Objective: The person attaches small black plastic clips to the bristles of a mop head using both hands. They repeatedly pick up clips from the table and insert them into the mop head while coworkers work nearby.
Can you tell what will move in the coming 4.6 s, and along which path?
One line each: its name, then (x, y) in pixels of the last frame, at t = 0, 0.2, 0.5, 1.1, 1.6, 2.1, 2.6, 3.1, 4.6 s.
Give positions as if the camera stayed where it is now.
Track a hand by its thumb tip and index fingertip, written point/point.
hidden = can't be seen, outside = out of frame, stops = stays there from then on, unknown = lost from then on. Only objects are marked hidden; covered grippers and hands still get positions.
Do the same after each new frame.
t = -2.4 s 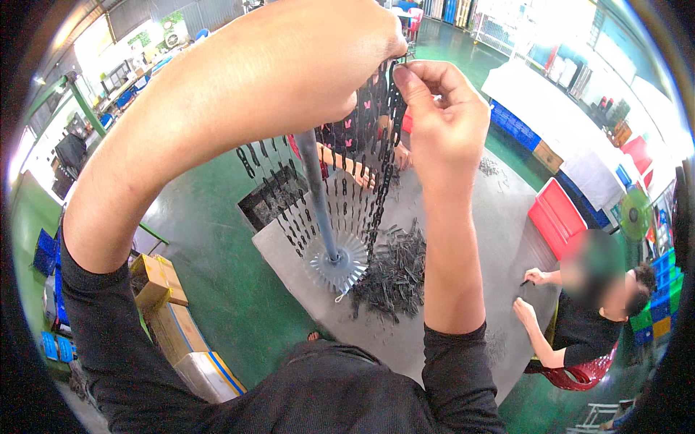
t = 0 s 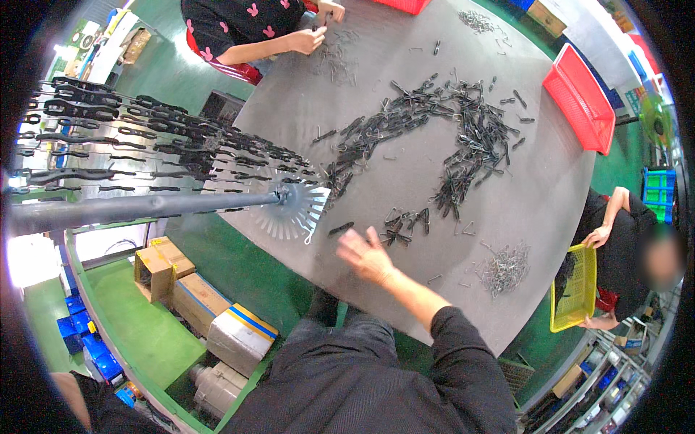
small heap of black clips: (405, 226) (405, 226) (472, 155) hidden hidden hidden hidden hidden hidden
right hand: (356, 264)/(339, 251) (359, 266)/(343, 252) (460, 175)/(457, 157) (379, 131)/(426, 66) unknown

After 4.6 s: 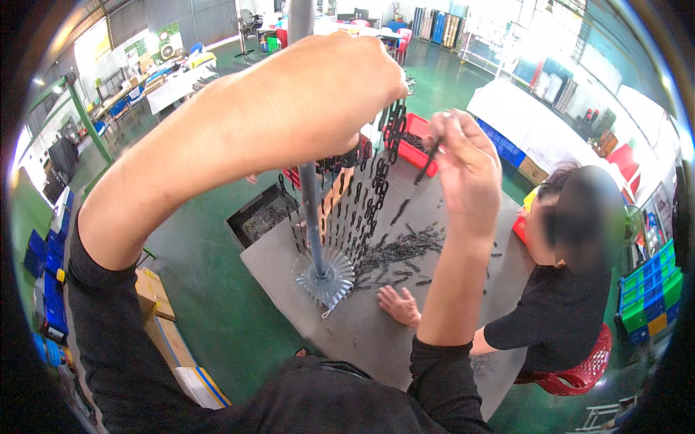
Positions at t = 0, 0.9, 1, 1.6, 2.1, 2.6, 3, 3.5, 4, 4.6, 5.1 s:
metal pole rack with spoked discs: (311, 206) (306, 208) (306, 209) (306, 206) (306, 195) (306, 197) (304, 198) (302, 194) (296, 193) (294, 191) (289, 189)
string of black clips: hidden hidden hidden (374, 189) (413, 209) hidden hidden hidden hidden hidden hidden
string of black clips: hidden hidden hidden hidden hidden (374, 181) (403, 206) hidden hidden hidden hidden
string of black clips: hidden hidden hidden hidden hidden hidden hidden (366, 181) (415, 205) hidden hidden
left hand: (346, 99)/(383, 87) (335, 93)/(372, 84) (333, 94)/(372, 84) (339, 102)/(364, 81) (335, 90)/(372, 75) (340, 96)/(369, 78) (327, 90)/(367, 74) (323, 90)/(357, 73) (314, 92)/(361, 64) (312, 86)/(347, 72) (314, 86)/(355, 63)
right hand: (446, 120)/(435, 115) (448, 116)/(445, 115) (450, 118)/(448, 117) (388, 103)/(390, 98) (449, 122)/(447, 122) (387, 99)/(393, 95) (440, 118)/(442, 115) (377, 94)/(384, 92) (429, 118)/(434, 115) (380, 88)/(379, 84) (424, 113)/(429, 109)

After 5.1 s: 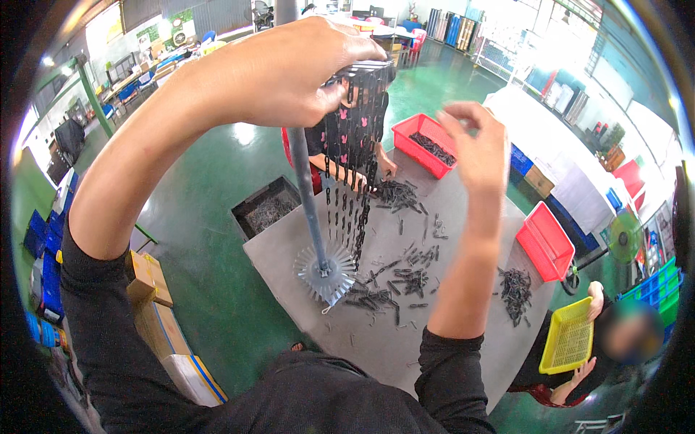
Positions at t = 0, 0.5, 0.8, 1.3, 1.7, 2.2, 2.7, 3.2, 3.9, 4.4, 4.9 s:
metal pole rack with spoked discs: (305, 184) (309, 186) (312, 188) (309, 189) (313, 189) (312, 191) (317, 188) (319, 190) (316, 187) (324, 187) (328, 186)
string of black clips: hidden (377, 175) (423, 204) hidden hidden hidden hidden hidden hidden hidden hidden
string of black clips: hidden hidden hidden (373, 180) (420, 203) hidden hidden hidden hidden hidden hidden
string of black clips: hidden hidden hidden hidden hidden (375, 181) (439, 203) hidden hidden hidden hidden
string of black clips: hidden hidden hidden hidden hidden hidden hidden hidden (379, 177) (409, 191) hidden
left hand: (339, 82)/(381, 61) (330, 79)/(370, 66) (325, 81)/(379, 64) (342, 86)/(369, 70) (333, 75)/(378, 66) (335, 86)/(369, 72) (340, 87)/(383, 71) (341, 83)/(376, 71) (358, 82)/(394, 61) (370, 98)/(395, 81) (362, 102)/(412, 68)
right hand: (444, 117)/(449, 113) (398, 83)/(400, 78) (460, 117)/(467, 111) (385, 93)/(390, 92) (458, 119)/(459, 116) (389, 91)/(395, 89) (455, 133)/(461, 132) (400, 94)/(403, 91) (397, 88)/(401, 87) (456, 108)/(448, 101) (416, 95)/(421, 90)

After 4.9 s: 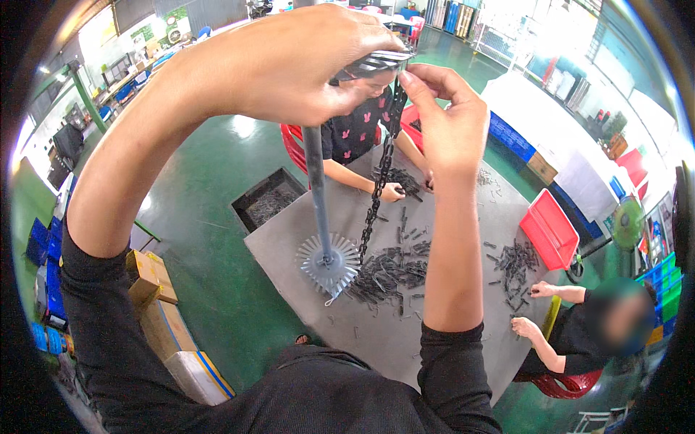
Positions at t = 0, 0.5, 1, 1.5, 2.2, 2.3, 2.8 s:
metal pole rack with spoked discs: (316, 179) (311, 181) (318, 180) (317, 182) (311, 179) (314, 181) (337, 191)
string of black clips: hidden hidden hidden hidden (379, 169) (382, 171) (431, 208)
left hand: (349, 87)/(402, 47) (354, 69)/(389, 52) (350, 80)/(392, 49) (350, 68)/(383, 56) (354, 81)/(381, 49) (350, 73)/(375, 52) (327, 68)/(361, 56)
right hand: (409, 78)/(414, 72) (427, 76)/(425, 70) (425, 89)/(436, 81) (426, 75)/(421, 73) (395, 73)/(400, 73) (395, 71)/(397, 73) (471, 105)/(469, 100)

